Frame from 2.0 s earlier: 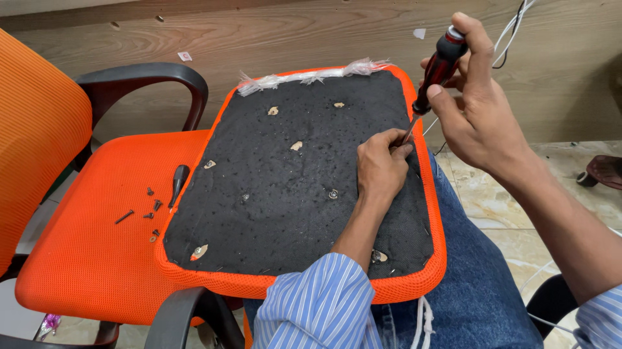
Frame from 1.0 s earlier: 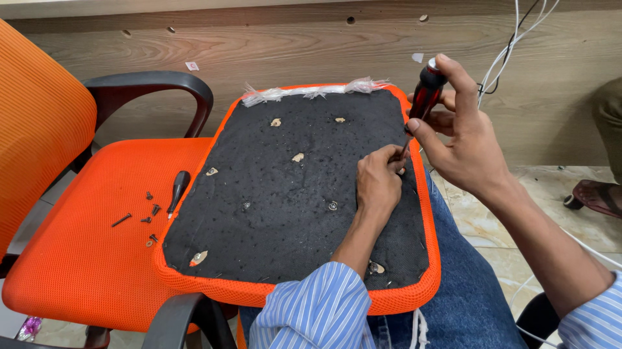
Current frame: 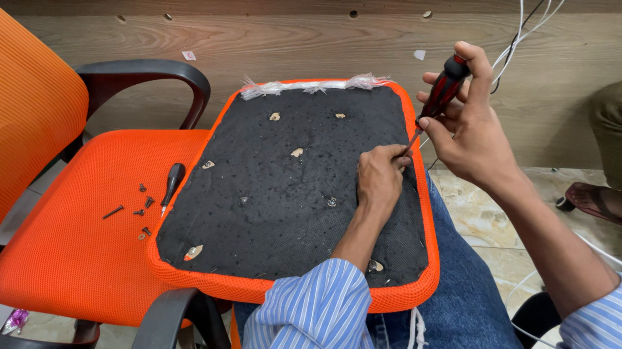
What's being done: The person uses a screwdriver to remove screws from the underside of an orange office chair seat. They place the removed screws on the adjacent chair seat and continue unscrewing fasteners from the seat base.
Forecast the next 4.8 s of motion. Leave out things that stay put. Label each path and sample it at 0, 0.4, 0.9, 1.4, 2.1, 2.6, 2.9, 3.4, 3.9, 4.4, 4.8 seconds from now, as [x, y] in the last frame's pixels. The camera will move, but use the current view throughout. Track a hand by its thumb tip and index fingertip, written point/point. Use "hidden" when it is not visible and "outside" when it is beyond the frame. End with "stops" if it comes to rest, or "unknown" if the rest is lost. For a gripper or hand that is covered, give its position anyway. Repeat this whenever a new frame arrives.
red and black screwdriver: [438, 97] [445, 101] [444, 95] [448, 96] [453, 100] [436, 105] [442, 101] [431, 104] [433, 94] [435, 98] [430, 91]
right hand: [427, 122]/[461, 47] [412, 124]/[470, 51] [439, 109]/[474, 46] [431, 116]/[479, 47] [429, 119]/[482, 46] [416, 131]/[461, 53] [424, 115]/[466, 54] [405, 122]/[455, 60] [414, 126]/[420, 86] [403, 135]/[418, 116] [411, 135]/[407, 112]

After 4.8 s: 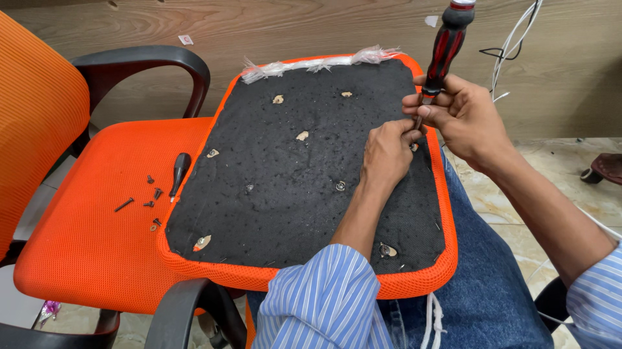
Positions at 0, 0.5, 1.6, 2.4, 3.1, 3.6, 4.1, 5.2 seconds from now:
red and black screwdriver: [440, 60] [429, 68] [436, 62] [436, 63] [458, 63] [448, 61] stops
left hand: [417, 131]/[421, 128] [418, 132]/[419, 128] [418, 134]/[422, 130] [416, 137]/[421, 131] [420, 138]/[423, 130] [431, 143]/[418, 142] [422, 137]/[418, 137] [419, 136]/[421, 134]
right hand: [420, 110]/[416, 85] [413, 113]/[422, 87] [425, 97]/[428, 52] [430, 91]/[426, 62] [425, 93]/[439, 58] [426, 96]/[436, 68] [432, 97]/[434, 52] [438, 95]/[434, 57]

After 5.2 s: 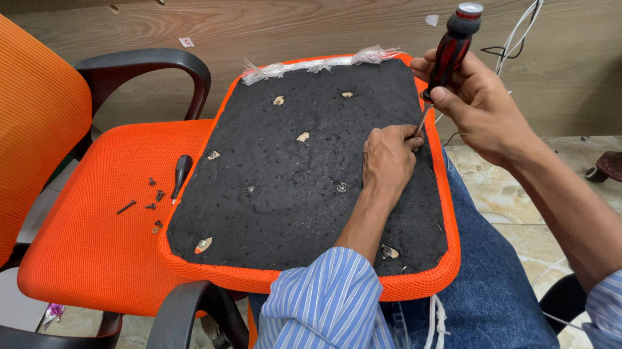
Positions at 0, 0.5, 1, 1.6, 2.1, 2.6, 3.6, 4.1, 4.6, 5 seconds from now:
red and black screwdriver: [445, 64] [446, 66] [430, 70] [447, 70] [444, 66] [446, 69] [459, 55] [479, 69] [474, 75] [487, 86]
left hand: [419, 137]/[421, 135] [415, 140]/[420, 135] [428, 139]/[416, 136] [422, 134]/[420, 128] [415, 135]/[418, 130] [412, 136]/[418, 126] [412, 137]/[417, 128] [420, 134]/[422, 121] [420, 143]/[423, 134] [424, 157]/[430, 147]
right hand: [436, 96]/[432, 58] [423, 99]/[434, 71] [423, 102]/[421, 76] [432, 97]/[442, 25] [419, 87]/[443, 43] [415, 89]/[436, 51] [432, 34]/[470, 28] [458, 47]/[468, 56] [443, 78]/[442, 103] [451, 80]/[450, 115]

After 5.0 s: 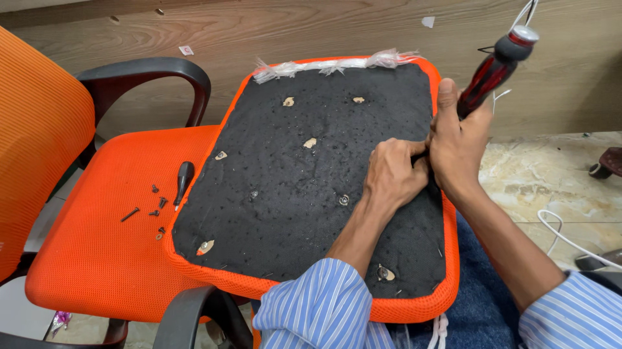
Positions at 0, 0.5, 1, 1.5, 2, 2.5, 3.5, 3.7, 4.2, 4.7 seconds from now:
red and black screwdriver: [482, 85] [484, 119] [441, 158] [435, 119] [453, 103] [437, 99] [372, 82] [387, 70] [389, 89] [405, 99]
orange seat cushion with black underside: [313, 180] [312, 186] [305, 188] [306, 188] [306, 188] [307, 188] [315, 189] [315, 191] [331, 193] [349, 192]
left hand: [423, 157]/[429, 147] [417, 184]/[429, 173] [385, 226]/[387, 218] [384, 157]/[384, 147] [375, 151]/[372, 126] [374, 151]/[370, 138] [382, 164]/[374, 160] [392, 170]/[387, 158] [410, 206]/[399, 183] [414, 245]/[408, 205]
right hand: [446, 81]/[446, 115] [445, 112]/[445, 146] [402, 157]/[405, 182] [396, 127]/[400, 127] [421, 103]/[430, 99] [403, 104]/[410, 99] [361, 98]/[377, 81] [368, 87]/[383, 73] [378, 105]/[395, 104] [394, 115]/[413, 116]

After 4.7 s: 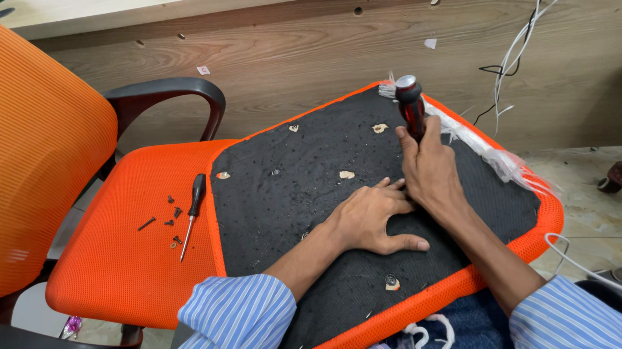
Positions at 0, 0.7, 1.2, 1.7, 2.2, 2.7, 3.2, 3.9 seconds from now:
red and black screwdriver: [413, 114] [398, 133] [391, 135] [386, 135] [392, 126] [399, 158] [369, 178] [258, 181]
orange seat cushion with black underside: [360, 202] [363, 201] [360, 204] [368, 195] [374, 178] [376, 176] [380, 181] [403, 179]
left hand: [423, 254]/[417, 215] [369, 297]/[374, 231] outside/[354, 266] [277, 345]/[339, 267] [274, 300]/[304, 234] [254, 210]/[228, 188] [253, 223]/[229, 203] [188, 223]/[185, 212]
right hand: [402, 129]/[420, 130] [390, 147]/[410, 146] [381, 149]/[404, 147] [380, 149]/[403, 148] [381, 137]/[402, 133] [368, 156]/[383, 138] [338, 173]/[345, 158] [245, 182]/[251, 176]

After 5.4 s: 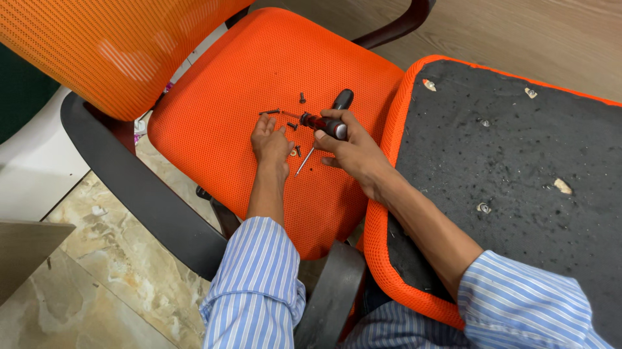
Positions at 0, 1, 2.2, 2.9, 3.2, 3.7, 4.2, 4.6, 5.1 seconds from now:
red and black screwdriver: [316, 122] [333, 128] [355, 125] [537, 134] outside outside outside outside outside
long black screw: [269, 111] [288, 124] [296, 126] [476, 114] [613, 156] outside outside outside outside
left hand: [280, 135]/[263, 114] [288, 133]/[270, 120] [297, 125]/[292, 126] [423, 104]/[421, 97] [520, 133]/[517, 121] [579, 170]/[575, 164] [603, 182]/[595, 175] [605, 176]/[598, 172] [602, 182]/[595, 176]
right hand: [317, 133]/[322, 117] [345, 136]/[339, 122] [374, 122]/[359, 125] [567, 141]/[542, 144] outside outside outside outside outside

